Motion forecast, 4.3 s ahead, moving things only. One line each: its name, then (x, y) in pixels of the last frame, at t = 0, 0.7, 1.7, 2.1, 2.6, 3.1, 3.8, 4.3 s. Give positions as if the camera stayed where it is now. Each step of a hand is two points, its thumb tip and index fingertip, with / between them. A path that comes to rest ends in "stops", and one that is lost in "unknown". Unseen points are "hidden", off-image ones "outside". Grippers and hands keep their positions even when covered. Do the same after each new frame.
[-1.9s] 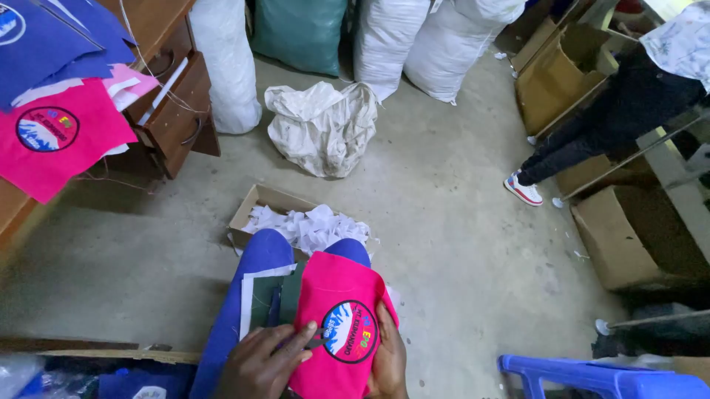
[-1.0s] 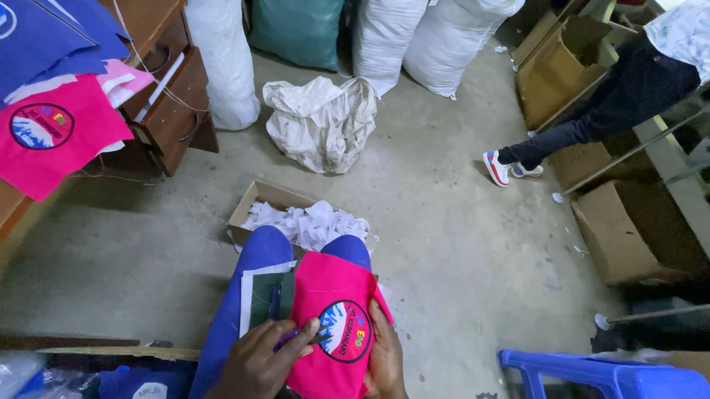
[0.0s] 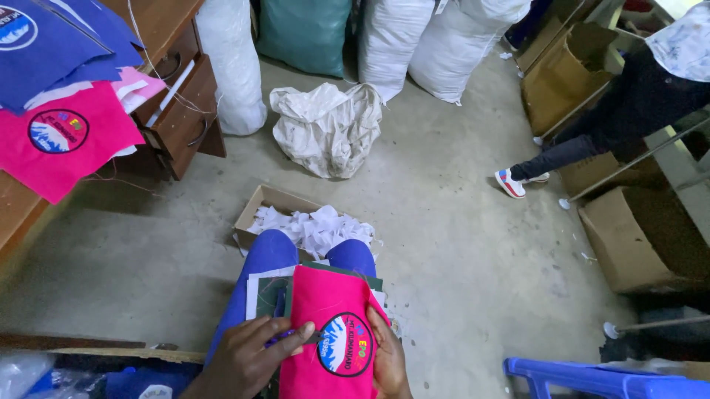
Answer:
small thread snips with purple handle: (297, 336) (302, 342) (302, 348) (301, 343) (302, 336) (305, 336) (323, 356) (325, 362)
left hand: (299, 360)/(307, 326) (301, 360)/(314, 332) (304, 362)/(310, 328) (305, 353)/(313, 325) (302, 347)/(310, 320) (302, 347)/(311, 322) (327, 366)/(336, 338) (331, 371)/(343, 350)
right hand: (370, 312)/(356, 304) (366, 309)/(339, 311) (374, 316)/(363, 306) (361, 338)/(366, 311) (363, 336)/(364, 313) (366, 321)/(357, 309) (352, 307)/(342, 313) (345, 310)/(338, 317)

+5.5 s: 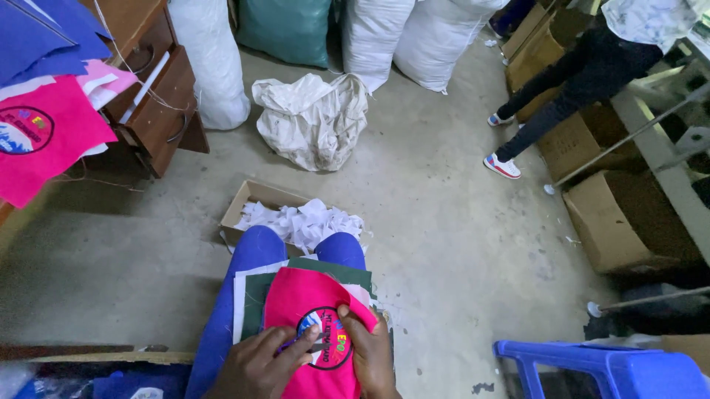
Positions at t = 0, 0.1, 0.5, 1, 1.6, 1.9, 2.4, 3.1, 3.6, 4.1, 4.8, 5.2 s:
pink fabric piece with round embroidered logo: (318, 326) (317, 326) (316, 330) (314, 331) (316, 333) (315, 333) (313, 336) (314, 335) (316, 335) (315, 336) (315, 335) (307, 336)
left hand: (309, 366)/(311, 329) (313, 361)/(316, 331) (314, 358)/(318, 334) (305, 355)/(307, 327) (306, 358)/(307, 327) (305, 358)/(308, 327) (303, 350)/(309, 329) (302, 357)/(305, 326) (302, 361)/(307, 326) (298, 356)/(308, 327) (298, 355)/(310, 326) (309, 372)/(318, 336)
right hand: (338, 304)/(332, 302) (336, 306)/(328, 305) (329, 310)/(321, 310) (337, 307)/(331, 301) (334, 312)/(327, 307) (333, 311)/(327, 307) (330, 314)/(324, 316) (330, 317)/(326, 314) (330, 317)/(325, 311) (328, 322)/(325, 321) (328, 320)/(327, 321) (334, 318)/(340, 310)

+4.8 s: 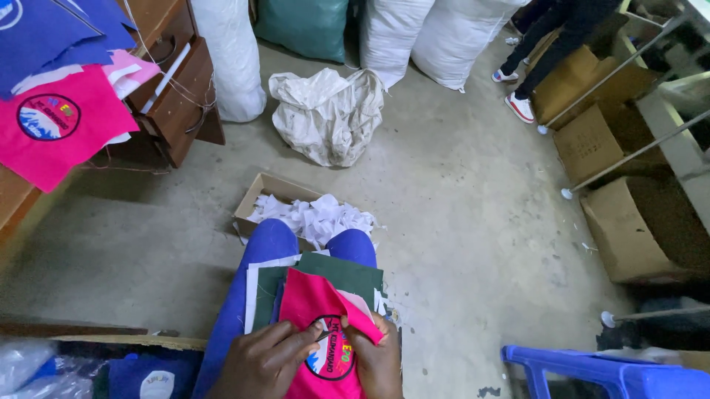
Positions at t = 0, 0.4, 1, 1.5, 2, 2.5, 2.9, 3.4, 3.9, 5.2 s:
pink fabric piece with round embroidered logo: (55, 123) (55, 123) (55, 123) (55, 123) (55, 123) (55, 123) (55, 123) (55, 123) (55, 123) (46, 160)
small thread snips with purple handle: (309, 347) (307, 338) (304, 324) (303, 320) (299, 324) (299, 323) (303, 321) (304, 321) hidden hidden
left hand: (309, 351)/(321, 323) (320, 369)/(330, 333) (315, 341)/(316, 290) (292, 327)/(319, 304) (293, 332)/(315, 307) (293, 342)/(312, 308) (292, 326)/(314, 308) (299, 331)/(308, 302) outside/(335, 355) (53, 221)/(54, 206)
right hand: (340, 318)/(338, 319) (345, 316)/(350, 308) (343, 309)/(330, 307) (346, 308)/(337, 301) (345, 309)/(336, 301) (338, 312)/(332, 302) (333, 319)/(327, 316) (339, 308)/(332, 302) (346, 294)/(333, 302) unknown

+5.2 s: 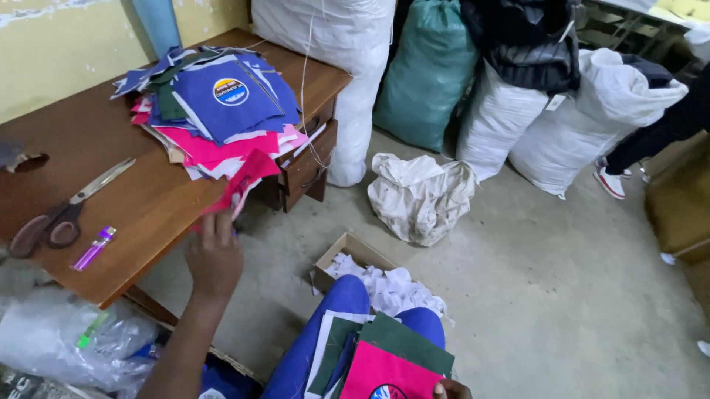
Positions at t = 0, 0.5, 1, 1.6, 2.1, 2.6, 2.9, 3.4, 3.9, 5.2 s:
pink fabric piece with round embroidered logo: (242, 186) (423, 373) (401, 376) (381, 378) (404, 369) (415, 372) (413, 373) (414, 376) (420, 381) (419, 388)
small thread snips with purple handle: hidden hidden (363, 341) (356, 324) (387, 381) (395, 382) (398, 380) (398, 378) (397, 383) (390, 387)
left hand: (227, 227)/(233, 217) outside (378, 341)/(383, 324) (351, 332)/(363, 309) outside/(397, 353) (391, 395)/(399, 365) (395, 394)/(398, 367) (393, 393)/(394, 365) outside/(391, 371) outside/(392, 373)

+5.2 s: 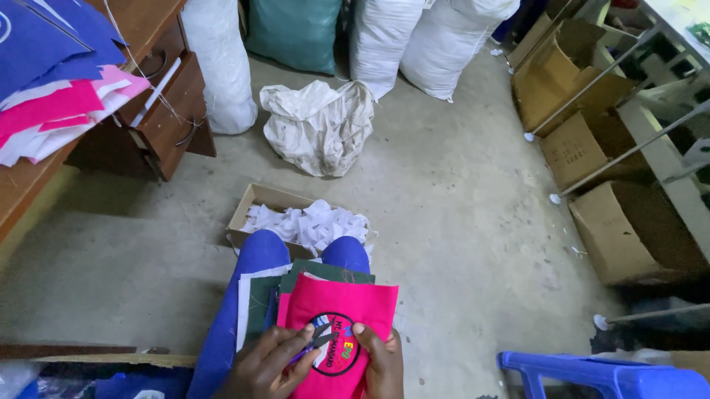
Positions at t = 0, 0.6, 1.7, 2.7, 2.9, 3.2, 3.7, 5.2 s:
pink fabric piece with round embroidered logo: (338, 336) (339, 338) (335, 340) (334, 331) (333, 329) (333, 326) (332, 323) (328, 322)
small thread snips with purple handle: (314, 341) (316, 343) (309, 342) (311, 330) (308, 329) (309, 333) (316, 332) (314, 325)
left hand: (317, 353)/(312, 328) (319, 353)/(314, 328) (311, 351)/(307, 330) (313, 342)/(304, 328) (307, 339)/(302, 323) (305, 343)/(304, 319) (315, 343)/(311, 316) (314, 339)/(303, 320)

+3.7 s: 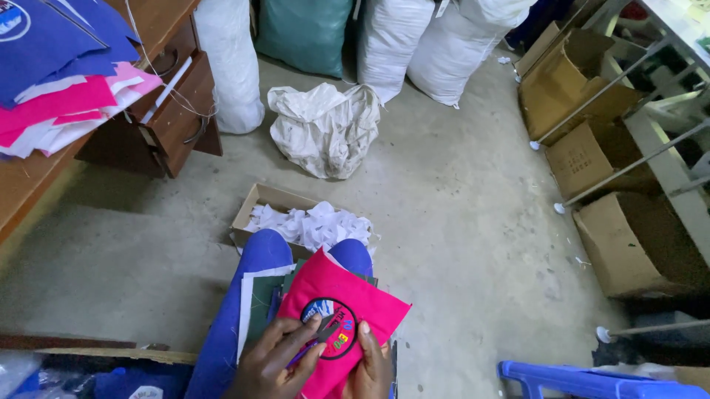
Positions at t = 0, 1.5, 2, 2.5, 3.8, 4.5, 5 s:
pink fabric piece with round embroidered logo: (336, 325) (331, 324) (336, 326) (338, 330) (332, 342) stops
small thread snips with purple handle: (321, 334) (318, 327) (320, 327) (318, 333) (307, 346) (306, 348) (311, 337)
left hand: (319, 344)/(316, 317) (318, 341)/(308, 321) (321, 342)/(312, 323) (317, 347)/(315, 318) (311, 356)/(312, 327) (310, 360)/(313, 327) (310, 353)/(314, 327)
right hand: (361, 323)/(361, 303) (360, 322)/(351, 310) (364, 320)/(358, 306) (362, 317)/(356, 304) (345, 323)/(343, 307) stops

